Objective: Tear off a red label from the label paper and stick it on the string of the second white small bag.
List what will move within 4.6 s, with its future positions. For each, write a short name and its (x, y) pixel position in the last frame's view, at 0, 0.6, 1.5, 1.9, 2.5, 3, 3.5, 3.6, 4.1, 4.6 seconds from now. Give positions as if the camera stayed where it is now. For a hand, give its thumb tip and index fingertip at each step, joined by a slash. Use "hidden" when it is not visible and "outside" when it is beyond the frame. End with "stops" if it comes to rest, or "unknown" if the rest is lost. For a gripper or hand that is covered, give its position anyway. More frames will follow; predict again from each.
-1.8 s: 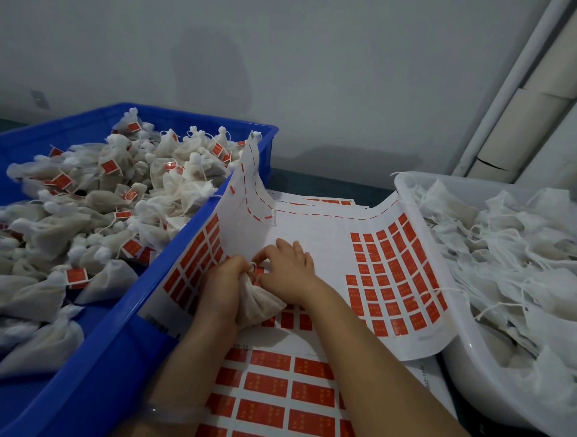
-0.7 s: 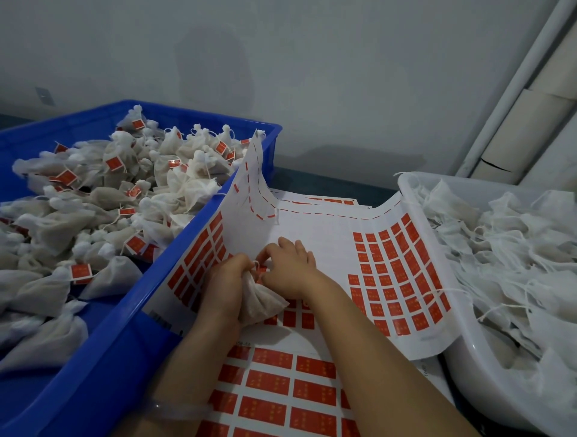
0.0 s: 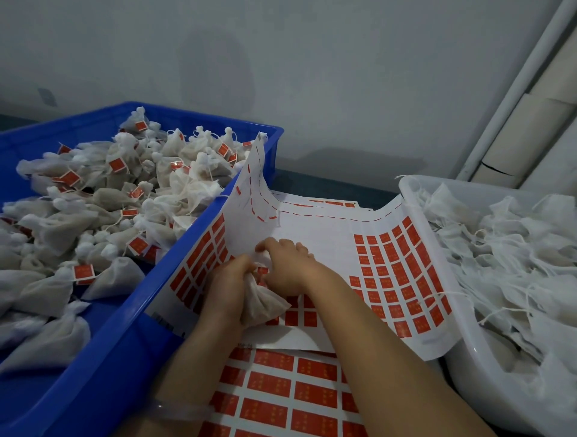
small white drawstring bag: (262, 304) (263, 303) (264, 303) (280, 307) (292, 314) (301, 344) (301, 343) (302, 345) (304, 352) (304, 355)
red label: (261, 273) (260, 273) (271, 272) (324, 262) (376, 255) (368, 262) (369, 263) (364, 269) (328, 293) (327, 295)
left hand: (255, 266)/(261, 269) (255, 268)/(262, 271) (255, 268)/(260, 271) (284, 264)/(286, 271) (299, 276)/(313, 276) (307, 301)/(301, 296) (306, 299)/(319, 281) (312, 304)/(324, 278) (323, 317)/(341, 271) (324, 319)/(343, 271)
right hand: (261, 276)/(256, 247) (258, 263)/(256, 258) (270, 270)/(272, 259) (330, 258)/(333, 261) (379, 269)/(376, 266) (369, 272)/(368, 271) (372, 275)/(369, 273) (366, 279)/(361, 279) (331, 298)/(329, 294) (321, 294)/(327, 296)

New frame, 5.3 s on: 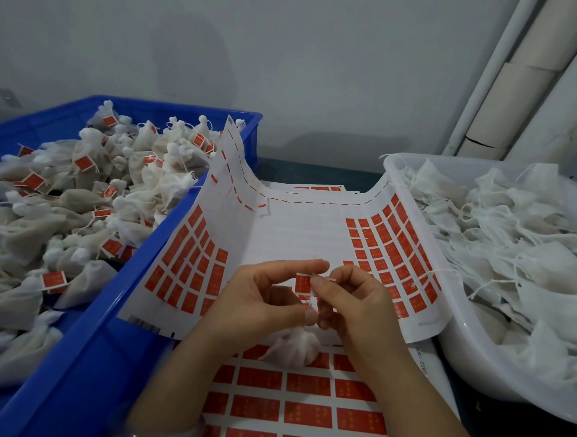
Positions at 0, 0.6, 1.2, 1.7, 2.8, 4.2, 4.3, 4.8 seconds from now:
small white drawstring bag: (293, 346) (294, 347) (294, 347) (293, 337) stops
left hand: (314, 310)/(329, 258) (316, 307)/(328, 254) (317, 308)/(330, 254) (310, 288)/(301, 239) (304, 280)/(305, 262) (301, 276)/(304, 269) (302, 277)/(306, 271) (303, 279)/(306, 275)
right hand: (309, 280)/(316, 288) (309, 281)/(312, 283) (307, 284)/(311, 279) (315, 282)/(305, 274) (322, 286)/(307, 267) (320, 277)/(321, 267) stops

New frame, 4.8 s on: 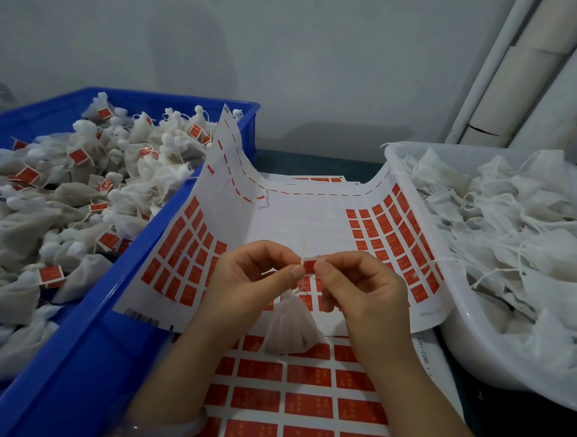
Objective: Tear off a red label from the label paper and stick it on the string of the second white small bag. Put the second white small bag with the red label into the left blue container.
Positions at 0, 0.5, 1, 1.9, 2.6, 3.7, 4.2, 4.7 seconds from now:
small white drawstring bag: (291, 325) (290, 325) (290, 326) (285, 327) (283, 318) (279, 305) (136, 159) (140, 196)
red label: (310, 266) (309, 265) (306, 267) (303, 267) hidden (279, 236) (160, 134) (137, 173)
left hand: (302, 270)/(306, 266) (302, 272)/(305, 270) (303, 269)/(305, 271) (297, 258)/(299, 263) (281, 239)/(293, 251) (273, 241)/(266, 218) unknown
right hand: (321, 267)/(316, 259) (320, 265)/(317, 260) (309, 273)/(304, 264) (285, 299)/(287, 261) (282, 289)/(277, 281) (283, 279)/(283, 273) (159, 146)/(151, 130) (241, 152)/(244, 141)

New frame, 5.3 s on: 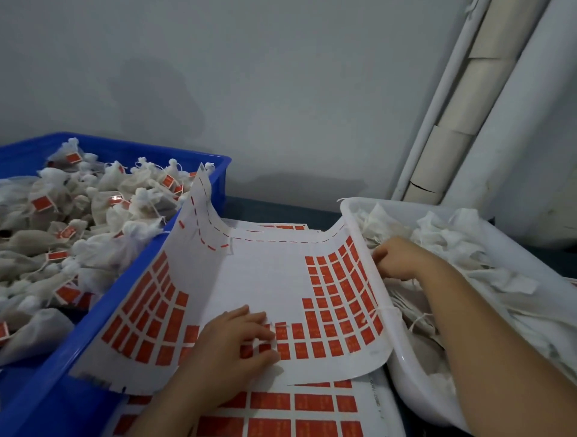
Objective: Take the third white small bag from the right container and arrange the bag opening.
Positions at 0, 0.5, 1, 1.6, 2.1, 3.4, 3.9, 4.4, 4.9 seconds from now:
small white drawstring bag: hidden (386, 257) (392, 237) (263, 317) (278, 326) (280, 338) (272, 336) (265, 337) (275, 335)
left hand: (282, 345)/(283, 325) (285, 350)/(285, 330) (285, 345)/(285, 331) (259, 297)/(257, 287) (253, 303)/(260, 300) (252, 304)/(259, 306) (208, 281)/(221, 280) (255, 296)/(260, 309) (266, 333)/(272, 312)
right hand: (369, 276)/(361, 274) (388, 248)/(381, 243) (410, 207)/(406, 196) (281, 267)/(274, 265) (259, 321)/(266, 290) (259, 314)/(262, 303) (258, 309)/(256, 302) (268, 311)/(263, 297) (281, 305)/(280, 306)

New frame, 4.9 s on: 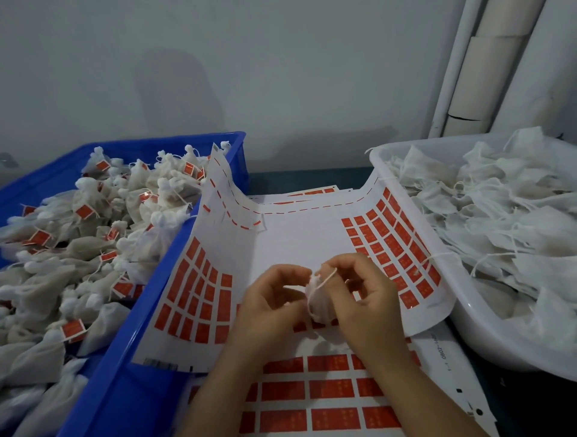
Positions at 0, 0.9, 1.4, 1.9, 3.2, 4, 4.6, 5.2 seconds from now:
small white drawstring bag: (320, 300) (309, 288) (306, 292) (317, 303) (318, 329) (303, 324) (303, 328) (313, 326)
left hand: (311, 299)/(313, 278) (310, 288)/(305, 281) (310, 289)/(306, 272) (297, 290)/(311, 284) (326, 286)/(326, 297) (299, 282)/(313, 291) (299, 285)/(309, 290) (309, 285)/(314, 285)
right hand: (321, 269)/(320, 270) (312, 277)/(296, 272) (315, 276)/(297, 261) (314, 277)/(301, 259) (320, 274)/(312, 286) (307, 293)/(303, 277) (301, 297)/(309, 284) (307, 290)/(318, 280)

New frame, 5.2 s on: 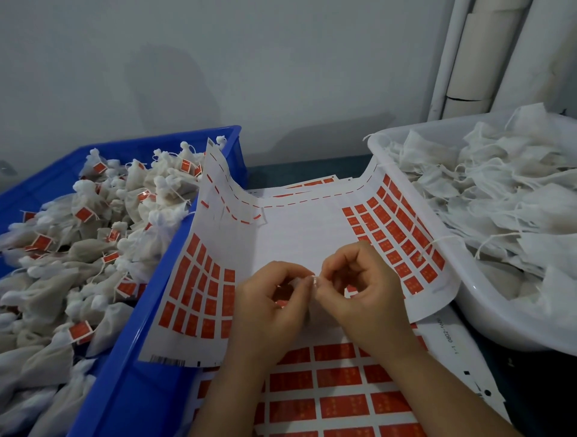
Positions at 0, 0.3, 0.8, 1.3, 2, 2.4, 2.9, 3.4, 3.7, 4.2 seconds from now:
small white drawstring bag: (317, 315) (311, 315) (311, 317) (312, 312) (317, 314) (324, 309) (324, 317) (334, 319) (324, 316) (334, 333)
left hand: (311, 275)/(317, 275) (307, 278)/(316, 285) (300, 275)/(316, 282) (300, 274)/(315, 280) (311, 277)/(315, 275) (316, 276)/(323, 269) (321, 306)/(324, 293) (331, 325)/(327, 299) (325, 306)/(329, 291) (318, 313)/(327, 305)
right hand: (310, 280)/(321, 270) (306, 281)/(316, 271) (301, 282)/(299, 267) (303, 280)/(300, 262) (320, 271)/(320, 263) (317, 265)/(310, 269) (319, 269)/(315, 266) (320, 266)/(315, 261) (317, 268)/(306, 264) (315, 271)/(302, 266)

